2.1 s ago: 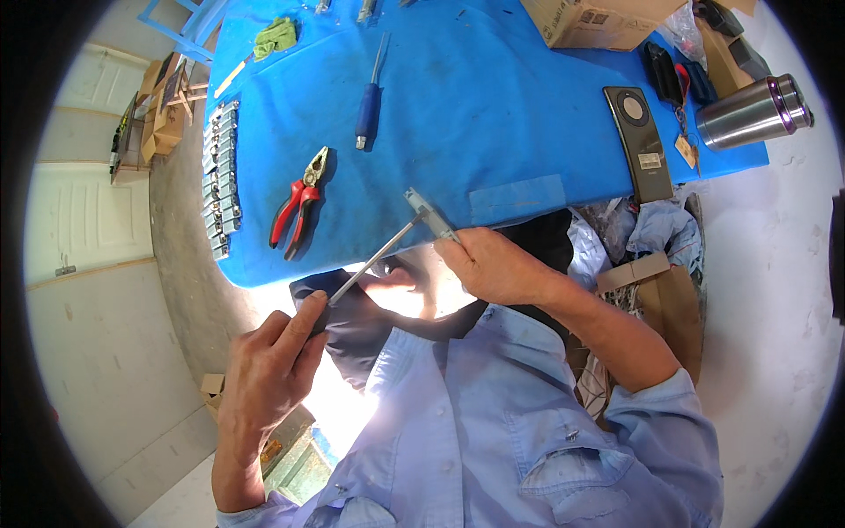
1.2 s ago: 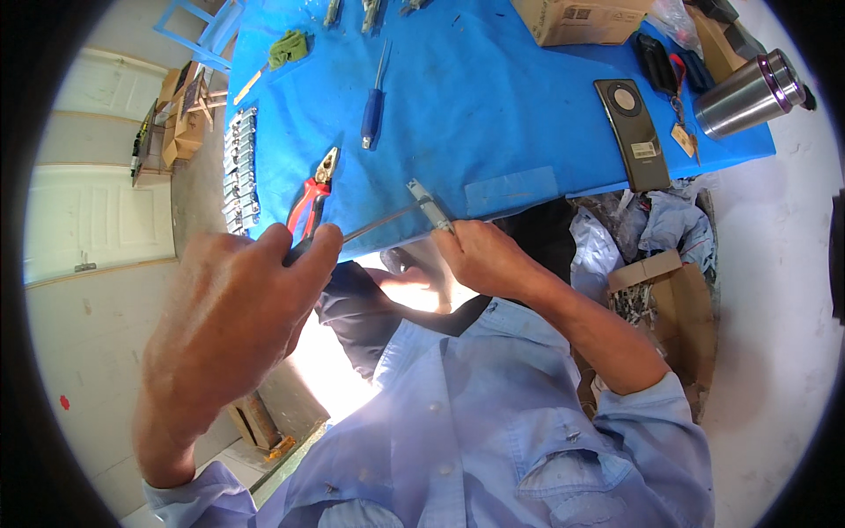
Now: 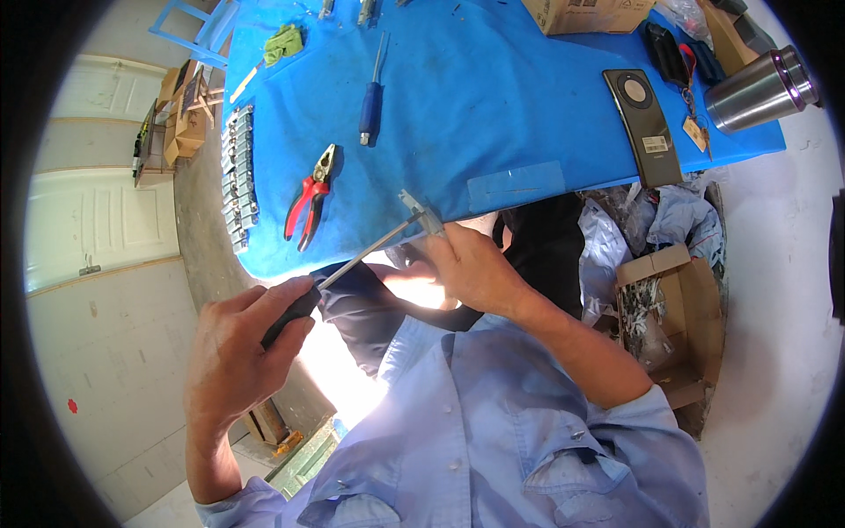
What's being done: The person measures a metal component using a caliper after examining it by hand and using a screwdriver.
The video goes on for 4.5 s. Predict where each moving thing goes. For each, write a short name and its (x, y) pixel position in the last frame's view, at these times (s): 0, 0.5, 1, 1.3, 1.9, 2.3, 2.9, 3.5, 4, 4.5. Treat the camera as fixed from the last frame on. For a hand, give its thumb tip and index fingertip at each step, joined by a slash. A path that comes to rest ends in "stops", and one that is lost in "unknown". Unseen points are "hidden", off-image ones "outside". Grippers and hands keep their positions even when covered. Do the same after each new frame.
black-handled screwdriver: (335, 276) (329, 266) (339, 241) (331, 271) (342, 283) (346, 285) (355, 286) (362, 293) (365, 290) (363, 297)
left hand: (302, 321)/(306, 283) (291, 309)/(298, 272) (298, 279)/(305, 243) (296, 318)/(299, 279) (314, 323)/(320, 291) (322, 324)/(332, 292) (332, 329)/(336, 295) (342, 336)/(346, 310) (344, 331)/(344, 298) (344, 338)/(350, 309)
right hand: (427, 241)/(438, 255) (425, 250)/(443, 255) (419, 254)/(439, 255) (421, 246)/(430, 255) (424, 251)/(441, 257) (437, 250)/(451, 264) (436, 250)/(456, 264) (435, 250)/(459, 260) stops

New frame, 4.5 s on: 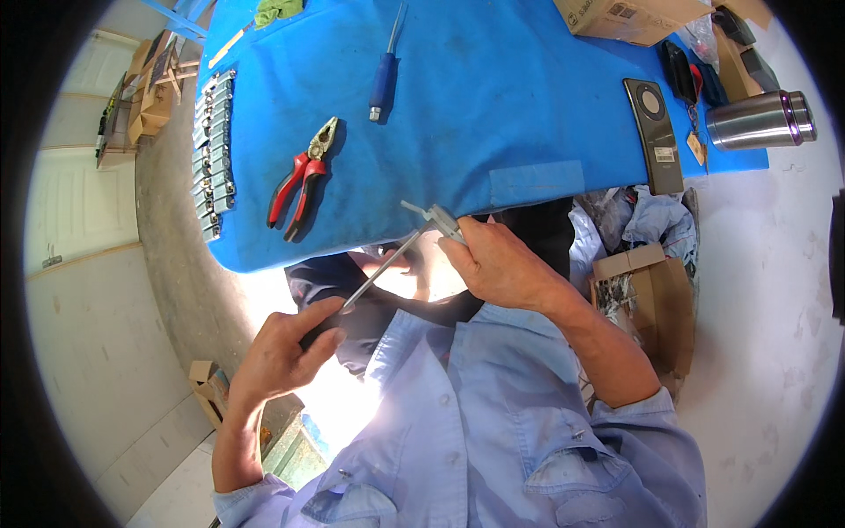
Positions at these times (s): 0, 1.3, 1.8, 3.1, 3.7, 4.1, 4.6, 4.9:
black-handled screwdriver: (359, 292) (357, 290) (358, 290) (366, 290) (368, 292) (371, 290) stops
left hand: (338, 339)/(343, 306) (333, 340)/(335, 305) (334, 337)/(338, 314) (343, 334)/(343, 305) (343, 338)/(345, 314) (351, 331)/(353, 310) (346, 331)/(348, 306) (355, 324)/(362, 313)

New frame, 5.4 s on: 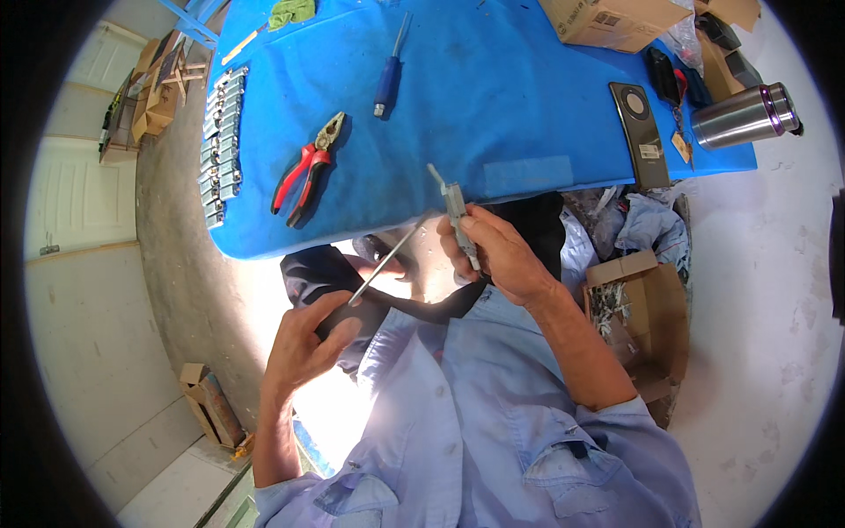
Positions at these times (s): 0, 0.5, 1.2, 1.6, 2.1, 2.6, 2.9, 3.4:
black-handled screwdriver: (368, 281) (383, 304) (388, 303) (387, 302) (392, 303) (391, 301) (389, 300) (398, 294)
silver metal hinge component: (457, 214) (476, 214) (451, 219) (447, 220) stops
left hand: (360, 323)/(351, 304) (380, 353)/(369, 332) (387, 358)/(374, 328) (389, 353)/(378, 325) (387, 362)/(381, 330) (386, 361)/(380, 330) (386, 357)/(380, 328) (401, 355)/(386, 318)
right hand: (458, 224)/(440, 237) (459, 235)/(454, 221) (456, 220)/(449, 210) (447, 223)/(440, 213) (448, 222)/(442, 211) (441, 223)/(446, 213) (439, 218)/(443, 213) (436, 218)/(441, 219)

